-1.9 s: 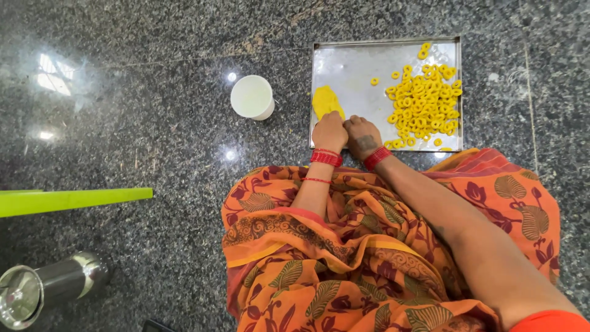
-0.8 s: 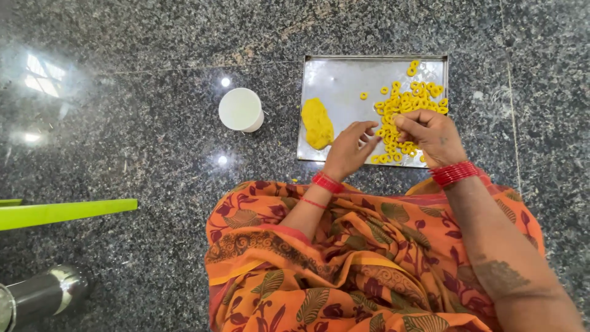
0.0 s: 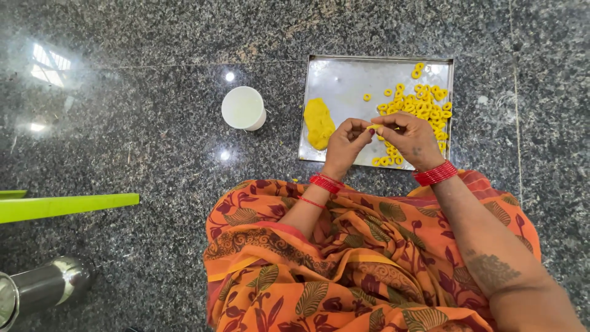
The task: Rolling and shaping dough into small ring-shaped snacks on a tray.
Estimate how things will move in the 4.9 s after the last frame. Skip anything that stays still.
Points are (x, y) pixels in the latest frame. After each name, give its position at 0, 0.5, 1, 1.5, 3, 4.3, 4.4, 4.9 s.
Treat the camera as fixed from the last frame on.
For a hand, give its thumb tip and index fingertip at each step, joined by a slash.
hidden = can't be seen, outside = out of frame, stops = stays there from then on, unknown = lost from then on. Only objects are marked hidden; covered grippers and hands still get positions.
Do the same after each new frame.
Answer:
small yellow dough piece: (374, 127) (379, 135) (406, 190) (436, 242) (418, 246) (400, 193) stops
left hand: (370, 131)/(369, 126) (371, 131)/(371, 138) (388, 189)/(390, 189) (411, 247)/(411, 235) (408, 246)/(401, 221) (391, 197)/(392, 186) (393, 200)/(393, 190) (388, 192)/(390, 192)
right hand: (380, 131)/(376, 123) (390, 129)/(390, 144) (426, 201)/(423, 193) (456, 249)/(451, 242) (428, 256)/(432, 249) (412, 197)/(405, 195) (410, 199)/(405, 198) (409, 202)/(406, 200)

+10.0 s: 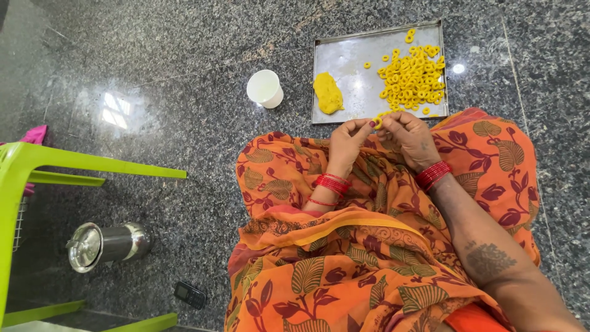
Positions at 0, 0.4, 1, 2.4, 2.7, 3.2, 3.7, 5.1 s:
small yellow dough piece: (377, 124) (375, 127) (374, 121) (381, 129) (413, 80) hidden hidden hidden
left hand: (370, 124)/(372, 123) (368, 124)/(372, 124) (372, 125)/(372, 123) (342, 112)/(342, 106) (312, 109)/(309, 110) (310, 93)/(308, 96) (314, 94)/(316, 91) (350, 107)/(353, 89)
right hand: (390, 120)/(383, 121) (388, 123)/(386, 123) (386, 124)/(382, 123) (388, 125)/(386, 125) (412, 82)/(418, 79) (402, 63)/(403, 60) (319, 101)/(321, 94) (354, 96)/(354, 105)

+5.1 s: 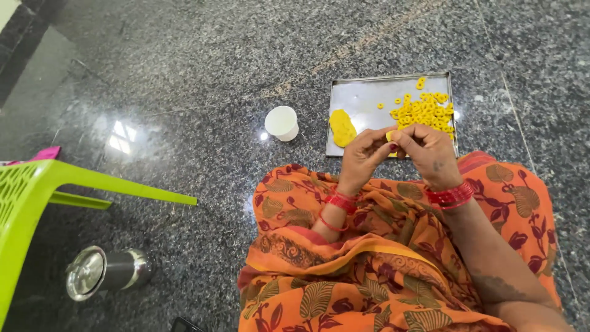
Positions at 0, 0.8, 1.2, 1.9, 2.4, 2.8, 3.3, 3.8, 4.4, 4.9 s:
small yellow dough piece: (390, 136) (396, 131) (394, 127) (389, 132) (385, 130) (382, 127) (423, 159) (403, 151) (385, 145) (383, 151)
left hand: (389, 146)/(393, 130) (387, 131)/(386, 128) (385, 133)/(386, 128) (380, 128)/(380, 126) (372, 126)/(369, 119) (369, 126)/(366, 112) (422, 162)/(424, 138) (393, 146)/(403, 127) (352, 134)/(372, 119) (361, 138)/(381, 125)
right hand: (396, 136)/(394, 145) (404, 134)/(398, 120) (403, 134)/(399, 124) (398, 138)/(394, 139) (397, 137)/(392, 145) (396, 139)/(394, 137) (466, 123)/(448, 91) (430, 129)/(416, 104) (443, 119)/(397, 115) (466, 113)/(430, 92)

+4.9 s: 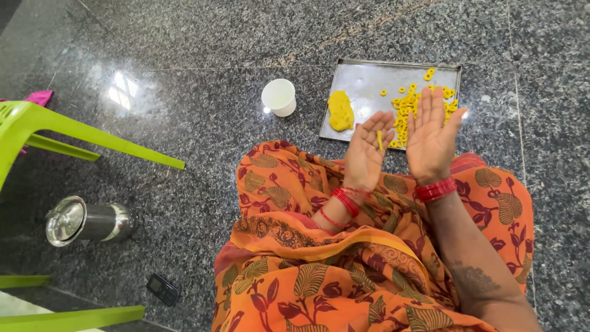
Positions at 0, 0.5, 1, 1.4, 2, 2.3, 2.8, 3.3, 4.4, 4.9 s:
small yellow dough piece: (380, 140) (396, 143) (412, 145) hidden hidden hidden hidden hidden hidden (376, 129)
left hand: (359, 125)/(381, 114) (381, 125)/(363, 105) (406, 156)/(403, 136) (349, 117)/(346, 108) (370, 136)/(359, 114) (389, 150)/(377, 127) (347, 116)/(329, 101) (390, 141)/(377, 114) (353, 107)/(343, 98) (363, 128)/(359, 117)
right hand: (468, 111)/(436, 86) (408, 134)/(375, 120) (434, 117)/(420, 100) (372, 157)/(363, 130) (385, 150)/(356, 135) (411, 128)/(403, 115) (372, 160)/(344, 146) (431, 115)/(401, 108) (367, 139)/(357, 128) (386, 124)/(378, 118)

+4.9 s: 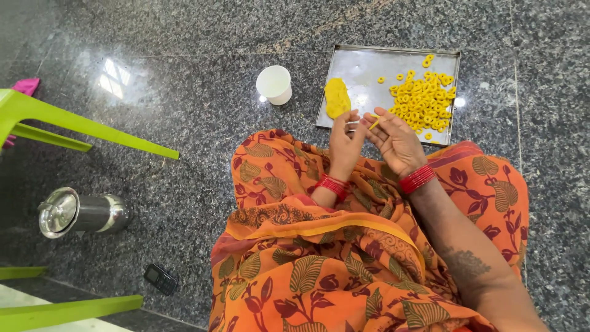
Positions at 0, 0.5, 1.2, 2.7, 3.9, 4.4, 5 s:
left hand: (361, 123)/(356, 111) (366, 124)/(372, 129) (358, 120)/(364, 119) (364, 124)/(366, 119) (356, 121)/(361, 120) (327, 91)/(334, 86) (336, 98)/(334, 97)
right hand: (384, 118)/(376, 112) (377, 123)/(375, 106) (384, 122)/(382, 117) (378, 125)/(376, 121) (376, 122)/(369, 123) (414, 99)/(418, 96) (367, 98)/(367, 97)

